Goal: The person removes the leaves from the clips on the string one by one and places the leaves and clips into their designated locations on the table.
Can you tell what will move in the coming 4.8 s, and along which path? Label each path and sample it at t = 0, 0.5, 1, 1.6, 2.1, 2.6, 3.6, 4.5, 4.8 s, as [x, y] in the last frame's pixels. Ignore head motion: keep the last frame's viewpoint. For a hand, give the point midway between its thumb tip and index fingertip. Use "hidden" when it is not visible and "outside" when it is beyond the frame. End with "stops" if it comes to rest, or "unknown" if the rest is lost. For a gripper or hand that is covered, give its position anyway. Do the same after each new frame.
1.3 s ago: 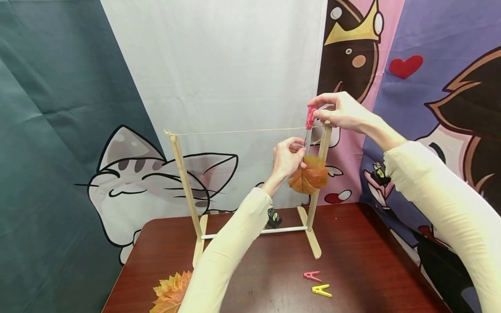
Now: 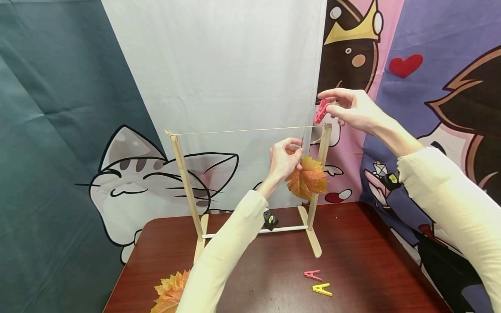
orange maple leaf: [308, 178] [298, 182] [288, 190] [270, 204] [256, 213] [243, 224] [220, 253] [196, 279] [192, 286]
pink clothespin: [321, 111] [324, 117] [328, 127] [332, 146] [334, 164] [335, 179] [331, 211] [329, 239] [328, 250]
left hand: [304, 147] [294, 152] [285, 158] [269, 171] [256, 182] [245, 194] [229, 221] [209, 245] [206, 252]
right hand: [322, 103] [331, 113] [338, 125] [341, 145] [343, 166] [344, 182] [341, 214] [338, 242] [337, 253]

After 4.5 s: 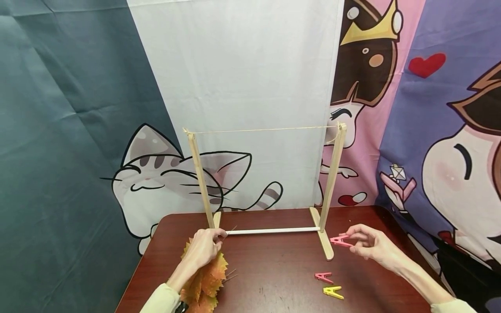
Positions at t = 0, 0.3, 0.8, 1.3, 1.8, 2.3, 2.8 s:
orange maple leaf: [208, 273] [204, 279] [200, 288] [199, 293] [196, 294] [189, 294] [187, 294]
pink clothespin: [341, 241] [340, 252] [340, 271] [340, 284] [338, 291] [339, 296] [339, 300]
left hand: [221, 241] [218, 248] [215, 258] [215, 268] [219, 272] [222, 276] [223, 279]
right hand: [351, 244] [349, 256] [349, 275] [347, 288] [348, 296] [346, 301] [347, 303]

